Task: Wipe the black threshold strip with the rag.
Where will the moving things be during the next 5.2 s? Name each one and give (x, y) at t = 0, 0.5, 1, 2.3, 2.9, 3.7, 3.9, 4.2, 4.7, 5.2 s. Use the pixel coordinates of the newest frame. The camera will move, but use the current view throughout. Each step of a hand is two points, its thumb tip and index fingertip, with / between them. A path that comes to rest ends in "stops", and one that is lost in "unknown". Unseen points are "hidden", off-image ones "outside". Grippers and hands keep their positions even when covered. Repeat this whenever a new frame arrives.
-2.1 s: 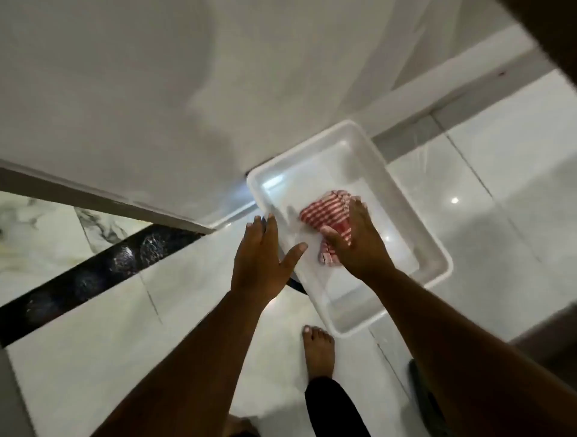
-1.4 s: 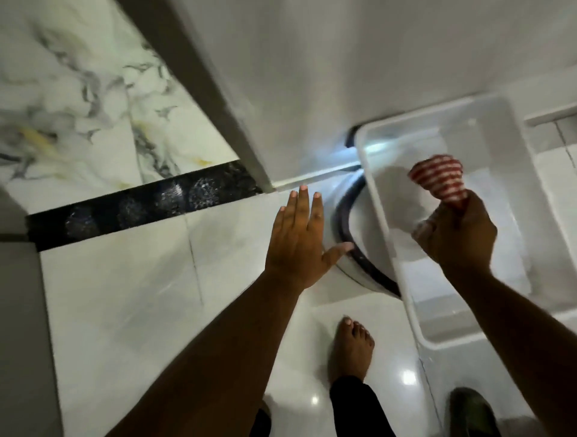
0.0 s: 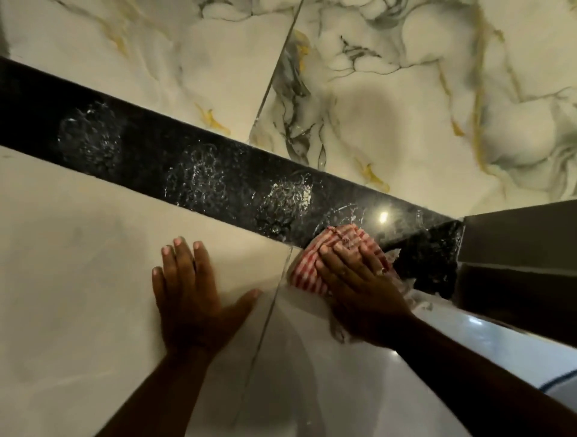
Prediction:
red and white checkered rag: (341, 265) (371, 256) (428, 251) (310, 216) (300, 181) (333, 183) (251, 237) (279, 149) (224, 163) (185, 176)
left hand: (253, 289)/(195, 246) (253, 288)/(193, 248) (254, 288)/(194, 245) (176, 267)/(99, 233) (174, 268)/(104, 233) (175, 269)/(105, 233) (174, 268)/(104, 232) (177, 271)/(107, 232) (122, 249)/(51, 208) (124, 250)/(54, 211)
right hand: (327, 295)/(320, 261) (349, 281)/(358, 249) (402, 263)/(439, 243) (306, 242)/(307, 207) (290, 205)/(289, 171) (314, 196)/(335, 170) (234, 268)/(239, 232) (258, 161)/(273, 131) (211, 189)/(218, 159) (173, 202)/(174, 174)

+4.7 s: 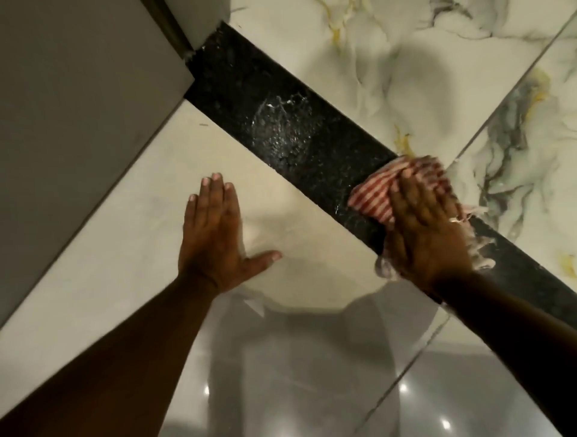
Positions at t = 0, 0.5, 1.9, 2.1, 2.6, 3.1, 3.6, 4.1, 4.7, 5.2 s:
red and white checkered rag: (410, 200) (364, 199) (321, 174) (264, 126) (259, 132) (259, 44) (249, 42) (265, 56) (237, 94) (267, 103)
right hand: (388, 223)/(397, 189) (344, 223)/(346, 190) (295, 197)/(308, 166) (251, 155)/(250, 126) (246, 167)/(249, 135) (228, 62)/(257, 31) (220, 71)/(244, 28) (237, 79)/(259, 45) (209, 131)/(217, 88) (255, 136)/(257, 102)

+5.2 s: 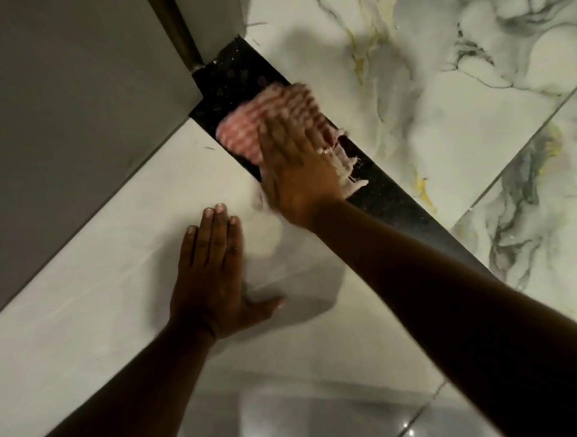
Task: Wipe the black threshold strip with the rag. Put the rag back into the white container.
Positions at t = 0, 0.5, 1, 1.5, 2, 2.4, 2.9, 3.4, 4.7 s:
red and white checkered rag: (280, 132) (324, 191) (357, 234) (422, 286) (497, 332) (502, 358) (565, 405) outside hidden
left hand: (281, 289)/(228, 219) (278, 289)/(227, 215) (279, 292)/(227, 216) (282, 297)/(230, 215) (364, 390)/(326, 299) (397, 404)/(361, 318) (401, 431)/(397, 347) outside/(406, 351) unknown
right hand: (266, 167)/(269, 128) (314, 232)/(310, 191) (342, 271)/(337, 232) (403, 320)/(401, 276) (475, 363)/(474, 311) (479, 390)/(476, 343) (532, 424)/(548, 386) outside unknown

